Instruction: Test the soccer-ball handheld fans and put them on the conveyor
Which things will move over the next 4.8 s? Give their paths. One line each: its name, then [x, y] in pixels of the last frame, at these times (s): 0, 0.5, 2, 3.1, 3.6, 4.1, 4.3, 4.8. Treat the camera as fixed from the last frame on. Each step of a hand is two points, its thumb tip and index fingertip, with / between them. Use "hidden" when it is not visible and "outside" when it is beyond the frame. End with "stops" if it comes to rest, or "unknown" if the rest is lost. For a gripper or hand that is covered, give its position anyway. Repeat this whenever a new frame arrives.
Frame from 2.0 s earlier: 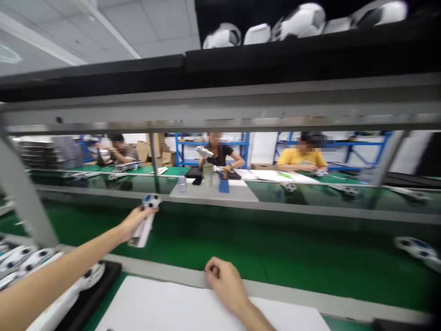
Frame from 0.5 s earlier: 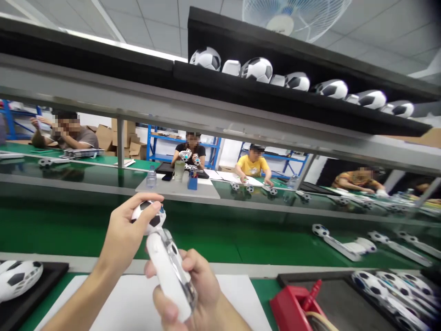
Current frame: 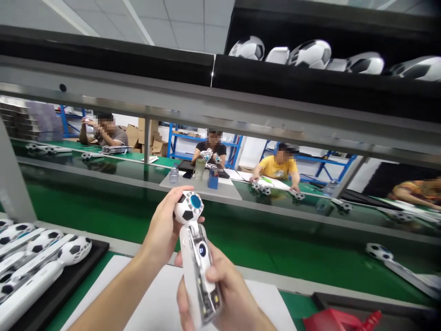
soccer-ball handheld fan: [197, 256] [191, 251] [203, 253] hidden hidden [172, 203] [213, 227] [187, 227]
left hand: [183, 189]/[192, 188] [193, 193]/[196, 185] [206, 200]/[203, 193] unknown
right hand: [206, 272]/[182, 254] [194, 278]/[191, 229] [203, 252]/[201, 245] [210, 244]/[203, 245] [200, 249]/[201, 256] stops

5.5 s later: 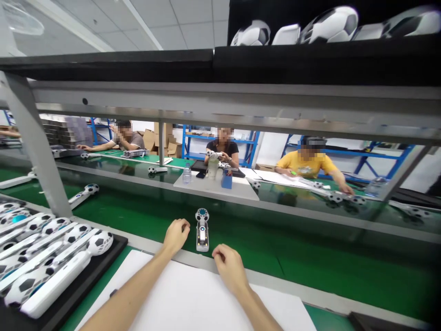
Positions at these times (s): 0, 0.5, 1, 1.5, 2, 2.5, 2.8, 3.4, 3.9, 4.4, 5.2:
soccer-ball handheld fan: [83, 196] [83, 196] [83, 196] [83, 196] [83, 196] [83, 196] [83, 196] [83, 196] [83, 196] [83, 196] [123, 210]

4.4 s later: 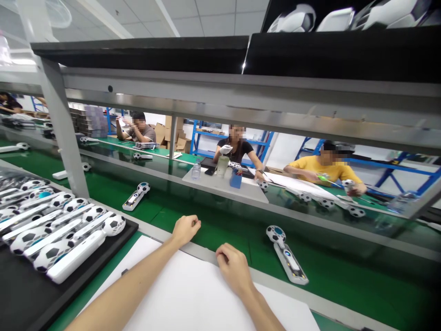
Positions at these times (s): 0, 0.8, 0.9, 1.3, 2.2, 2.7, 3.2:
soccer-ball handheld fan: [136, 196] [146, 197] [146, 197] [168, 197] [285, 233] [286, 233] [268, 239]
right hand: [223, 254]/[218, 260] [224, 251]/[220, 259] [224, 250]/[220, 258] [225, 248]/[221, 253] [270, 219]/[256, 215] [271, 219]/[258, 212] [261, 225]/[251, 225]

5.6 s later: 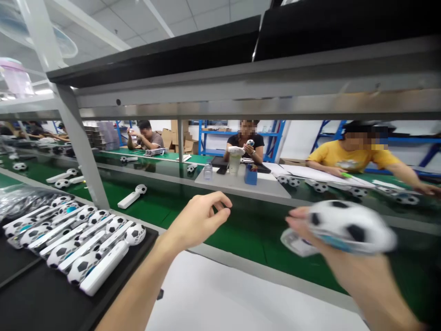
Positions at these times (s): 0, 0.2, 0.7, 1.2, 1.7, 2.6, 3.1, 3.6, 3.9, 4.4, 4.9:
soccer-ball handheld fan: hidden [292, 237] [290, 236] [381, 260] stops
soccer-ball handheld fan: [132, 197] [132, 197] [132, 197] [132, 197] [132, 197] [165, 203] [189, 206] [262, 214] [272, 207] [289, 240] [279, 238]
left hand: [230, 210]/[232, 212] [228, 211]/[230, 212] [231, 214]/[232, 217] [185, 201]/[181, 199] [168, 205]/[160, 198] [164, 210]/[154, 204] unknown

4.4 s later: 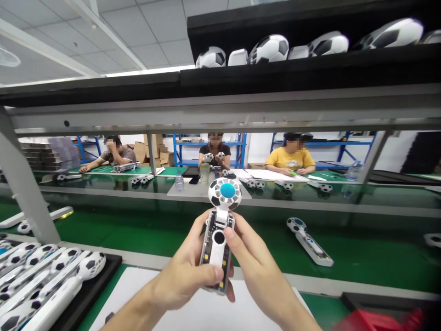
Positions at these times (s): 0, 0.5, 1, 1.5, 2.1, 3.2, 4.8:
soccer-ball handheld fan: [220, 234] [218, 235] [213, 237] [225, 249] [226, 250] [214, 249] [101, 250]
left hand: [228, 270]/[218, 210] [225, 249]/[216, 212] [226, 256]/[216, 216] [237, 277]/[225, 225] [241, 291]/[227, 227] [225, 246]/[224, 234] [165, 239]/[167, 245]
right hand: [222, 226]/[211, 213] [220, 225]/[211, 214] [220, 226]/[212, 216] [225, 219]/[215, 219] [222, 219]/[216, 222] [215, 225]/[209, 227] [182, 286]/[182, 239]

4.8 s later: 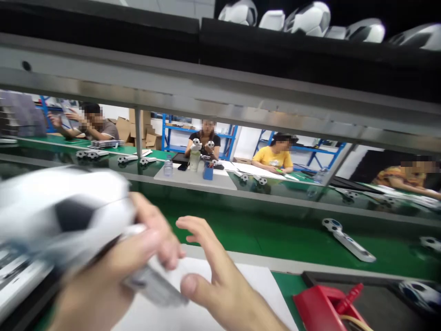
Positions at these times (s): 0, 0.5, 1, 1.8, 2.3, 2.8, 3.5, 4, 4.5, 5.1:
soccer-ball handheld fan: hidden [163, 219] [165, 220] [193, 216] [217, 221] [220, 217] [233, 230] stops
soccer-ball handheld fan with lit LEDs: [49, 200] [49, 200] [49, 200] [49, 200] [100, 206] [117, 197] hidden [155, 253] [158, 254] [162, 254]
left hand: [169, 223]/[168, 229] [192, 206]/[186, 212] [188, 205]/[182, 218] [176, 203]/[175, 205] [115, 208]/[104, 204] [133, 195]/[127, 192] [184, 205]/[180, 189] [191, 218]/[183, 171] [186, 205]/[182, 170] [184, 198]/[183, 172]
right hand: [182, 271]/[180, 223] [171, 251]/[170, 225] [176, 250]/[175, 230] [198, 218]/[200, 212] [222, 228]/[219, 221] [215, 215]/[212, 208] [173, 255]/[176, 219] [177, 263]/[176, 224] [178, 264]/[177, 224] [178, 267]/[180, 222]

